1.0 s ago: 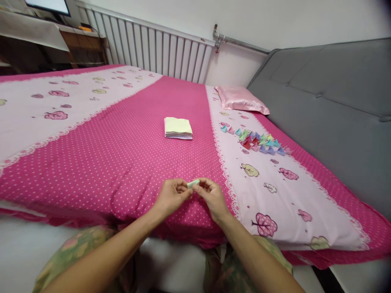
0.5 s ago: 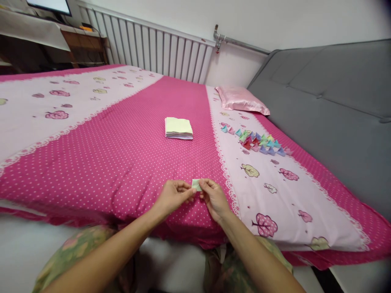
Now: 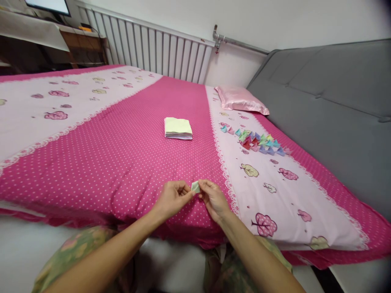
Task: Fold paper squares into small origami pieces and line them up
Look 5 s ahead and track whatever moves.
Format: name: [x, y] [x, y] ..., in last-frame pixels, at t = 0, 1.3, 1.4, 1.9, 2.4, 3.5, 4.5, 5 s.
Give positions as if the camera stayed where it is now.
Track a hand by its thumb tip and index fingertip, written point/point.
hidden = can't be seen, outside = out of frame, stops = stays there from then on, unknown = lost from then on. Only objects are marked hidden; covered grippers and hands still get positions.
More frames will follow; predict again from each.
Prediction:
left hand: [197, 192]/[191, 198] [192, 185]/[192, 184] [191, 186]/[192, 184] [191, 187]/[193, 186] [191, 190]/[194, 189] [185, 190]/[189, 188] [187, 192]/[190, 190] [190, 193]/[193, 190]
right hand: [199, 181]/[198, 184] [193, 187]/[191, 185] [192, 188]/[190, 186] [192, 190]/[191, 187] [193, 191]/[192, 190] [198, 191]/[196, 187] [196, 190]/[194, 183] [196, 192]/[192, 188]

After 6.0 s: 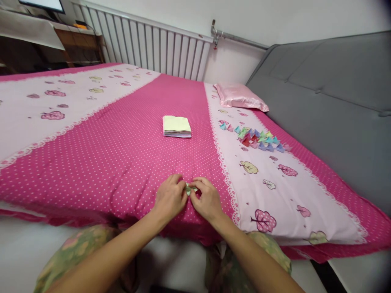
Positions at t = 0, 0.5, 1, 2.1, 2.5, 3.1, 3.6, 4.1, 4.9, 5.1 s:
left hand: [185, 190]/[186, 188] [184, 188]/[182, 188] [181, 188]/[183, 190] [182, 186]/[183, 190] [183, 186]/[185, 191] [183, 188]/[187, 188] [194, 188]/[192, 173] [187, 181]/[192, 178] [189, 185]/[192, 180] [191, 183]/[195, 179]

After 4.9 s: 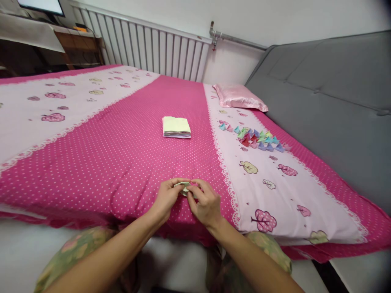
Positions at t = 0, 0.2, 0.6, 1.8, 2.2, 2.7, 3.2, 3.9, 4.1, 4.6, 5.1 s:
light green origami boat: [185, 187] [189, 186] [193, 186] [194, 186] [187, 182] [184, 185] [181, 187] [184, 186] stops
left hand: [189, 186]/[192, 181] [191, 184]/[195, 179] [195, 186]/[197, 179] [192, 183]/[195, 180] [186, 179]/[190, 178] [183, 177]/[190, 176] [180, 172]/[192, 176] [184, 173]/[192, 178] [192, 183]/[192, 181] [191, 193]/[193, 184] [186, 194]/[192, 184]
right hand: [191, 191]/[186, 188] [193, 189]/[189, 185] [195, 186]/[191, 185] [190, 188]/[187, 177] [188, 190]/[191, 173] [185, 194]/[188, 182] [184, 197]/[187, 180] [182, 200]/[185, 182] [182, 199]/[184, 182] [183, 198]/[184, 178] [181, 202]/[186, 177]

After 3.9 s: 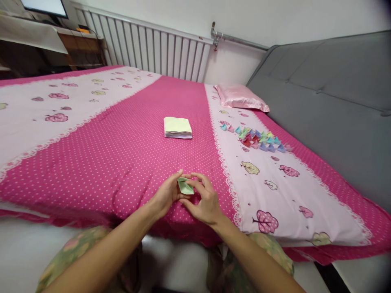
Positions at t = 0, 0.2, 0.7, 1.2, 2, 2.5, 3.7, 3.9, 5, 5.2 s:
light green origami boat: [185, 186] [186, 185] [186, 187] [186, 187] [184, 189] [181, 187] [179, 185] [181, 188] [194, 185] [195, 186]
left hand: [186, 173]/[194, 178] [194, 183]/[193, 181] [192, 193]/[194, 184] [188, 194]/[193, 184] [187, 192]/[195, 178] [182, 185]/[190, 177] [176, 170]/[188, 171] [180, 172]/[189, 175] [186, 183]/[190, 177] [186, 187]/[193, 179]
right hand: [183, 200]/[186, 182] [183, 199]/[185, 182] [185, 198]/[186, 178] [182, 202]/[188, 177] [182, 202]/[185, 186] [181, 204]/[187, 183] [185, 200]/[188, 185] [190, 190]/[189, 184] [192, 188]/[193, 181] [195, 188]/[196, 180]

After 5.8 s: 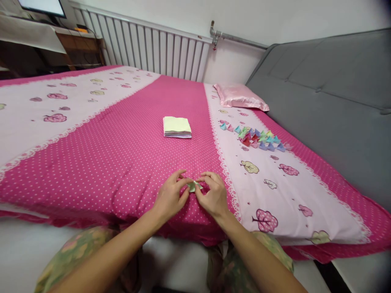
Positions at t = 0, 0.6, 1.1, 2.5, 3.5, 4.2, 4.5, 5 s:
light green origami boat: [194, 186] [194, 186] [193, 186] [236, 165] [314, 158] [293, 145] [293, 147] [292, 151]
left hand: [187, 188]/[194, 181] [188, 187]/[194, 181] [169, 168]/[169, 161] [165, 164]/[154, 155] unknown
right hand: [199, 185]/[197, 182] [197, 185]/[195, 180] [211, 183]/[205, 181] [244, 174]/[238, 170] [322, 165]/[316, 161] [301, 149]/[297, 147] [300, 151]/[297, 149] [300, 154]/[310, 146]

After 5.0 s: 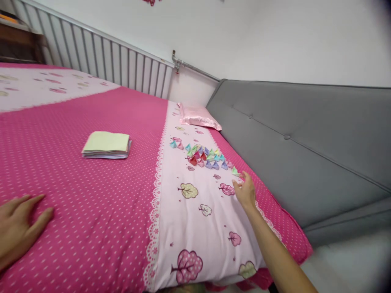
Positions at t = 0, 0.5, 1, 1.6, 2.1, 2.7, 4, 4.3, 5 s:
right hand: [235, 180]/[243, 171] [211, 226]/[217, 212] [214, 225]/[217, 215] [196, 196]/[203, 188] [130, 140]/[140, 133] [142, 154]/[147, 151] [141, 159]/[145, 157] stops

